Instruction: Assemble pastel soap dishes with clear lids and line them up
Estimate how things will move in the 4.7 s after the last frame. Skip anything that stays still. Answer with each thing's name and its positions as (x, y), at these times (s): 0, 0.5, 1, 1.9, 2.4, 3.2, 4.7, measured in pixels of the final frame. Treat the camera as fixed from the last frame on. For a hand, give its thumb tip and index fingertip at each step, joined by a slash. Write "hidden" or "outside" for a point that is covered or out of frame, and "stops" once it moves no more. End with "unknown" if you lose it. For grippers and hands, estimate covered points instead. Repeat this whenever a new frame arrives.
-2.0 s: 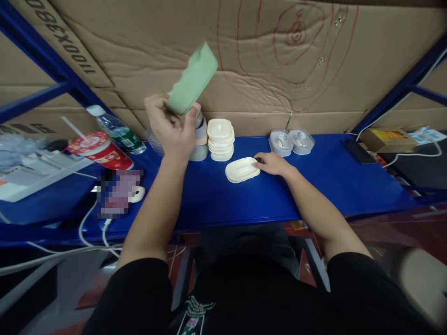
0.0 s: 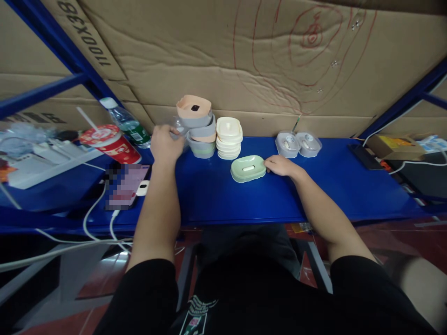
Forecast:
green soap dish tray: (248, 168) (248, 168) (248, 168) (249, 169) (251, 169) (269, 144) (279, 144)
clear plastic lid: (175, 129) (155, 115) (242, 136) (249, 164) (251, 163) (269, 142) (280, 141)
cream soap dish base: (229, 127) (229, 127) (229, 127) (229, 127) (229, 127) (229, 128) (250, 169)
left hand: (181, 140)/(178, 136) (157, 129)/(149, 125) (225, 138)/(225, 134) (241, 159)/(236, 167) (242, 160)/(238, 169) (236, 153)/(231, 139) (238, 166)/(225, 172)

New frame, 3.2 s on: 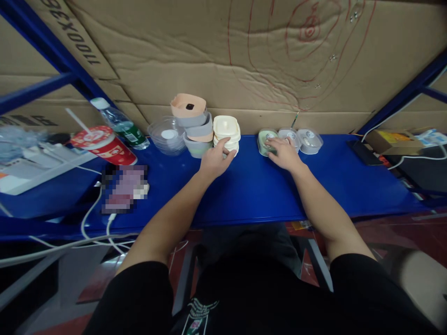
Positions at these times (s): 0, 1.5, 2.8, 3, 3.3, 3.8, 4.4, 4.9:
green soap dish tray: (267, 142) (277, 142) stops
clear plastic lid: (267, 140) (278, 138) stops
cream soap dish base: (226, 127) (248, 168) (248, 174) stops
peach soap dish tray: (189, 105) (189, 105) (177, 95) (183, 92) (176, 81) (253, 143) (248, 170) (245, 171)
left hand: (234, 152)/(228, 138) (237, 165)/(224, 171) (188, 124)/(186, 115) (188, 119)/(185, 116) (185, 115)/(181, 115) (226, 137)/(229, 137) (234, 164)/(231, 166) (224, 149)/(219, 154)
right hand: (269, 153)/(264, 144) (255, 160)/(254, 162) (253, 167)/(252, 162) (253, 167)/(252, 162) (253, 167)/(252, 162) (262, 144)/(260, 138) (256, 168)/(269, 178) (252, 168)/(267, 177)

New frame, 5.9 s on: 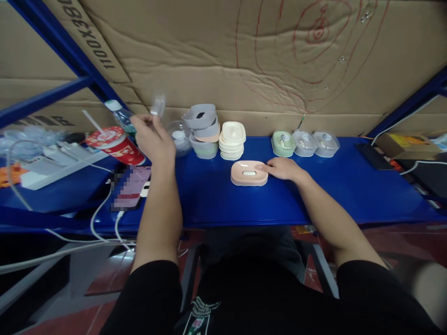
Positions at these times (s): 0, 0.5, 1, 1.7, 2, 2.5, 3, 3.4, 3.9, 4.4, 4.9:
green soap dish tray: (283, 144) (283, 144) (283, 144) (283, 144) (283, 144) (283, 144) (283, 144) (283, 144) (283, 144) (283, 144) (296, 142)
clear plastic lid: (284, 140) (284, 140) (284, 140) (284, 140) (284, 140) (284, 140) (284, 140) (284, 140) (284, 140) (284, 140) (296, 139)
peach soap dish tray: (249, 173) (249, 173) (249, 174) (249, 176) (249, 176) (251, 174) (251, 172) (249, 171) (263, 158) (264, 151) (274, 144)
clear plastic lid: (157, 108) (249, 153) (249, 168) (249, 171) (249, 172) (251, 170) (251, 168) (249, 167) (263, 154) (264, 147) (274, 140)
grey lidded soap dish: (304, 143) (304, 143) (304, 143) (304, 143) (304, 143) (304, 143) (304, 143) (304, 143) (304, 143) (304, 143) (316, 143)
grey lidded soap dish: (325, 143) (325, 143) (325, 143) (325, 143) (325, 143) (325, 143) (325, 143) (325, 143) (325, 143) (325, 143) (338, 145)
left hand: (154, 118)/(151, 121) (234, 137)/(233, 145) (244, 161)/(241, 156) (247, 167)/(240, 163) (248, 167)/(238, 166) (247, 165)/(243, 161) (247, 163)/(243, 158) (185, 124)/(188, 128) (184, 125)/(182, 127) (183, 131)/(178, 128) (183, 126)/(179, 123)
right hand: (255, 166)/(270, 175) (265, 152)/(264, 153) (257, 157)/(269, 174) (254, 161)/(269, 176) (253, 160)/(267, 174) (256, 159)/(267, 172) (256, 157)/(267, 171) (258, 156)/(263, 158) (262, 168)/(263, 150) (264, 160)/(257, 153) (271, 153)/(271, 145)

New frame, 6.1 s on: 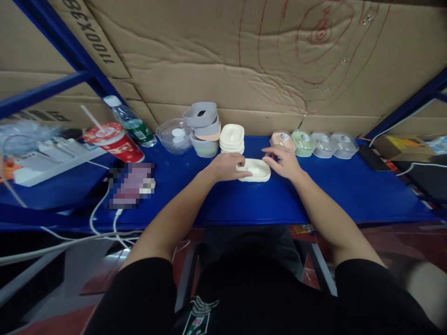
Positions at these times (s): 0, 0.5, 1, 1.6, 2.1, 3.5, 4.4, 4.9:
grey soap dish tray: (200, 114) (203, 113) (218, 112) (251, 172) (258, 174) (252, 174) stops
clear plastic lid: (175, 134) (175, 134) (175, 134) (175, 134) (175, 134) (178, 133) (179, 135) (167, 109)
left hand: (249, 175)/(242, 168) (211, 128)/(196, 112) (209, 131)/(201, 120) (237, 166)/(226, 175) (248, 173)/(235, 183) (173, 131)/(170, 130) (179, 141)/(177, 135) (169, 122)/(158, 119)
right hand: (261, 158)/(258, 151) (251, 174)/(250, 165) (257, 158)/(257, 147) (255, 160)/(261, 168) (262, 160)/(267, 169) (257, 163)/(260, 163) stops

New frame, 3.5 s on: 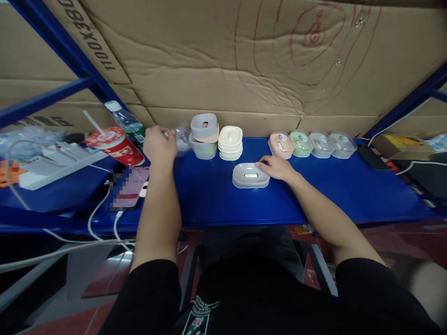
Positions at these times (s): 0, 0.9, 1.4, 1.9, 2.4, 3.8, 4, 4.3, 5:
clear plastic lid: (175, 136) (177, 137) (164, 113) (248, 149) (252, 166) (250, 171) (251, 170) (252, 169) (252, 167)
left hand: (172, 134)/(169, 133) (178, 144)/(176, 138) (168, 125)/(157, 123) (233, 144)/(227, 140) (246, 159)/(244, 152) unknown
right hand: (256, 163)/(258, 164) (255, 163)/(258, 165) (255, 163)/(258, 165) (257, 154)/(260, 144) (257, 156)/(271, 174) (256, 159)/(269, 176) (256, 157)/(269, 174) (256, 157)/(266, 172) (258, 155)/(263, 164)

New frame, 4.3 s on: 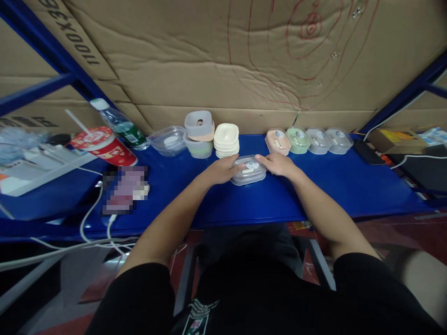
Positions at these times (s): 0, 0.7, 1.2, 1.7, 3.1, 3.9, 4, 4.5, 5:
grey soap dish tray: (249, 171) (249, 169) (259, 171) (262, 175) (306, 169) stops
clear plastic lid: (249, 167) (250, 165) (260, 166) (262, 170) (306, 166) stops
left hand: (246, 165)/(242, 160) (247, 166)/(243, 160) (251, 172)/(250, 172) (252, 179)/(249, 174) (239, 170)/(238, 161) stops
right hand: (254, 155)/(264, 170) (255, 153)/(260, 161) (260, 151)/(265, 151) (255, 160)/(258, 155) (248, 163)/(250, 162) (257, 152)/(259, 156) stops

